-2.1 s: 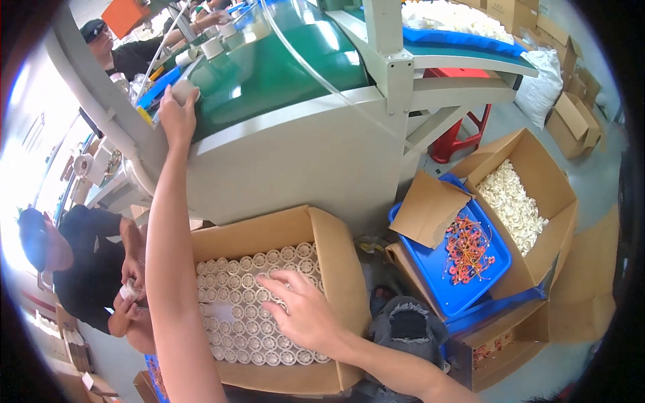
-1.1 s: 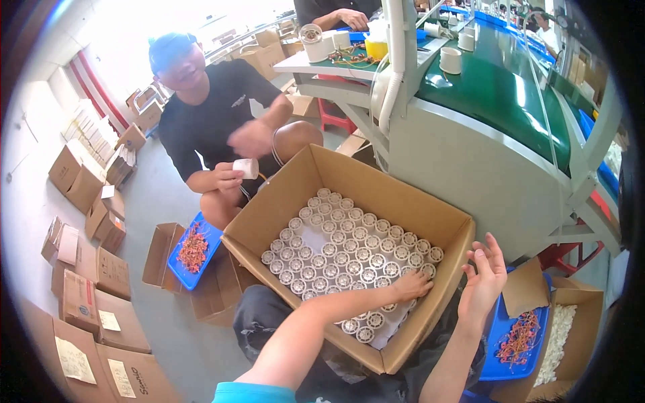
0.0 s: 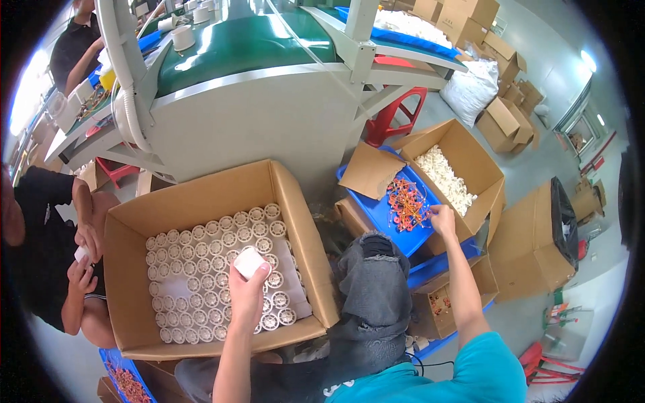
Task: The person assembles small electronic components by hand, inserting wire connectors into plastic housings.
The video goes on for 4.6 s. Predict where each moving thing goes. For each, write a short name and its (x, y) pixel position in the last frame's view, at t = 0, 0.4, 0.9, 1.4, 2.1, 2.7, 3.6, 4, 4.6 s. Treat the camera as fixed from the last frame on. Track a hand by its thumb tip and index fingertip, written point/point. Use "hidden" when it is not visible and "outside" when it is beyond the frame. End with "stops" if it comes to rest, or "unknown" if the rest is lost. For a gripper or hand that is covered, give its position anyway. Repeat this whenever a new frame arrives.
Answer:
white plastic housing: (249, 264) (251, 265) (251, 263) (265, 267) (238, 264) (219, 261) (232, 266) (244, 268) (244, 269)
orange wire connector with red ring: hidden hidden hidden (278, 212) (244, 233) (232, 255) (232, 266) hidden hidden
left hand: (264, 265)/(252, 255) (270, 266)/(261, 258) (274, 265)/(261, 256) (291, 281)/(265, 237) (247, 273)/(231, 251) (239, 262)/(217, 243) (242, 265)/(225, 245) (252, 269)/(241, 248) (252, 267)/(242, 250)
right hand: (433, 213)/(432, 207) (438, 204)/(436, 198) (446, 195)/(447, 187) (300, 209)/(292, 192) (259, 235)/(249, 221) (258, 251)/(248, 245) (248, 268)/(237, 260) (250, 272)/(240, 268) (247, 272)/(240, 264)

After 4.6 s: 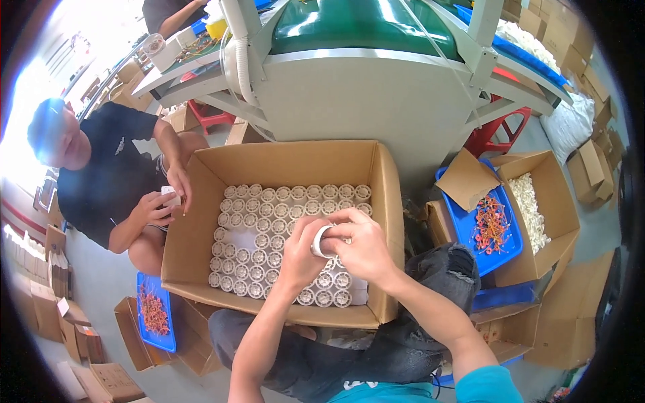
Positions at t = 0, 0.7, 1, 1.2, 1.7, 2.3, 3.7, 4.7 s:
white plastic housing: (324, 241) (318, 243) (316, 242) (318, 242) (321, 236) (287, 21) hidden (297, 1)
left hand: (331, 241)/(329, 221) (328, 240)/(318, 225) (325, 236)/(312, 223) (326, 237)/(313, 223) (333, 235)/(322, 215) (315, 32)/(281, 9) (363, 218)/(364, 205) (336, 232)/(343, 219)
right hand: (327, 244)/(323, 235) (319, 246)/(316, 239) (317, 246)/(313, 237) (317, 246)/(313, 237) (327, 236)/(322, 228) (342, 211)/(340, 194) (455, 302)/(406, 244) (505, 218)/(505, 212)

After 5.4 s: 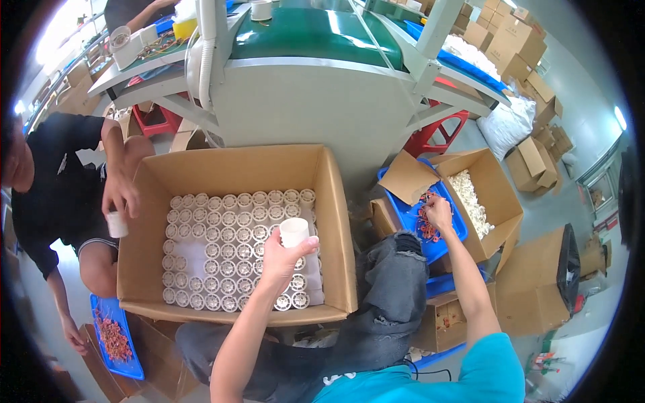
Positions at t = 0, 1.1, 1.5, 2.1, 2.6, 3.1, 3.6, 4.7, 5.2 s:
white plastic housing: (294, 233) (289, 237) (252, 234) (241, 225) (254, 230) (254, 230) (274, 238) (282, 245) (277, 239)
orange wire connector with red ring: hidden (429, 192) (278, 209) (297, 194) (279, 232) (279, 232) hidden hidden hidden
left hand: (312, 239)/(300, 228) (309, 245)/(300, 225) (281, 245)/(263, 222) (263, 226)/(239, 210) (272, 229)/(251, 211) (273, 229)/(252, 211) (283, 241)/(275, 219) (292, 246)/(284, 227) (292, 246)/(275, 223)
right hand: (428, 208)/(426, 206) (437, 192)/(433, 182) (291, 201)/(281, 193) (317, 202)/(319, 188) (297, 233)/(297, 222) (295, 230)/(296, 219) (287, 241)/(285, 230) (286, 247)/(281, 242) (283, 243)/(277, 234)

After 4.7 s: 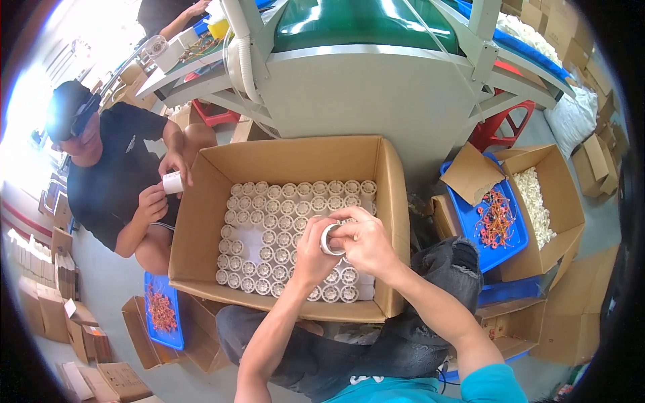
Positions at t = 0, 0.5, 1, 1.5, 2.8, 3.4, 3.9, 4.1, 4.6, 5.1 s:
white plastic housing: (332, 239) (327, 232) (298, 21) hidden (303, 0) (303, 0) (303, 0) (303, 0) hidden hidden
white plastic housing: hidden hidden hidden hidden (330, 198) (328, 229) (326, 238) (330, 245) (311, 232) (318, 235)
orange wire connector with red ring: hidden hidden hidden hidden hidden hidden (375, 214) (340, 217) (347, 215) (343, 198)
left hand: (343, 240)/(335, 221) (343, 240)/(326, 217) (316, 28)/(289, 9) (304, 0)/outside (319, 190)/(325, 188) (320, 224)/(334, 218) (341, 249)/(340, 227) (345, 252)/(331, 225) (336, 240)/(314, 220) (338, 240)/(316, 213)
right hand: (335, 241)/(330, 236) (333, 237)/(328, 227) (331, 224)/(327, 210) (312, 263)/(306, 249) (459, 172)/(458, 166) (489, 207)/(490, 204) (394, 194)/(390, 192) (344, 205)/(340, 200) (356, 220)/(352, 208) (372, 203)/(370, 191)

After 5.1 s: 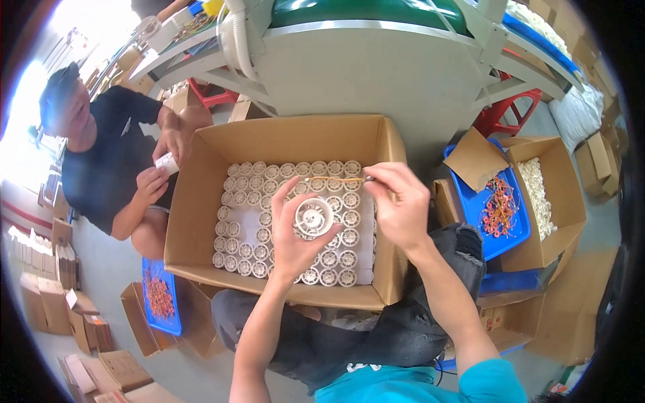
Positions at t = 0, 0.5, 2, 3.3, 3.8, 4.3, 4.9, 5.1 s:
white plastic housing: (312, 218) (300, 210) (329, 231) (318, 235) (318, 232) (321, 230) (292, 36) outside
orange wire connector with red ring: (339, 179) (317, 220) hidden hidden hidden hidden hidden hidden
left hand: (333, 224)/(310, 194) (319, 212)/(292, 189) (340, 236)/(325, 209) (335, 231)/(327, 215) (332, 230)/(325, 213) (339, 234)/(325, 211) (319, 47)/(286, 20) outside
right hand: (370, 185)/(367, 172) (346, 230)/(344, 219) (334, 235)/(328, 227) (329, 236)/(324, 231) (325, 233)/(320, 225) (330, 230)/(324, 223) (367, 188)/(360, 177) (353, 191)/(346, 182)

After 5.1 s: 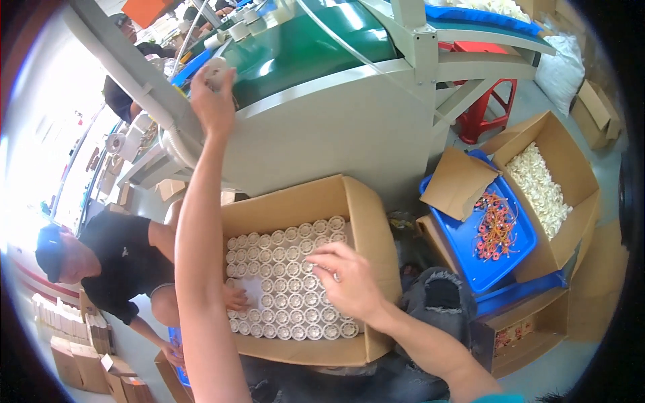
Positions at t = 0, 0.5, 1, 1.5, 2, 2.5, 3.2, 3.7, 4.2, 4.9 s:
white plastic housing: (216, 73) (232, 70) (230, 67) (228, 63) (224, 59) (224, 59) (224, 59) (224, 59) (224, 59) hidden
white plastic housing: hidden hidden hidden hidden hidden (351, 282) (322, 301) (275, 308) (284, 306) (287, 295)
orange wire connector with red ring: hidden hidden hidden hidden hidden hidden (477, 227) (296, 276) (323, 276) (311, 267)
left hand: (241, 70)/(213, 65) (240, 65)/(221, 65) (267, 121)/(247, 107) (370, 299)/(365, 280) (361, 294)/(355, 277) (346, 275)/(342, 270) (340, 313)/(334, 291) (297, 317)/(283, 299) (308, 315)/(296, 299) (309, 300)/(283, 276)
right hand: (320, 266)/(313, 259) (316, 279)/(309, 270) (344, 247)/(337, 236) (345, 245)/(338, 233) (363, 238)/(357, 222) (483, 227)/(490, 225) (486, 239)/(483, 226) (298, 283)/(295, 267) (334, 275)/(327, 267) (333, 264)/(327, 253)

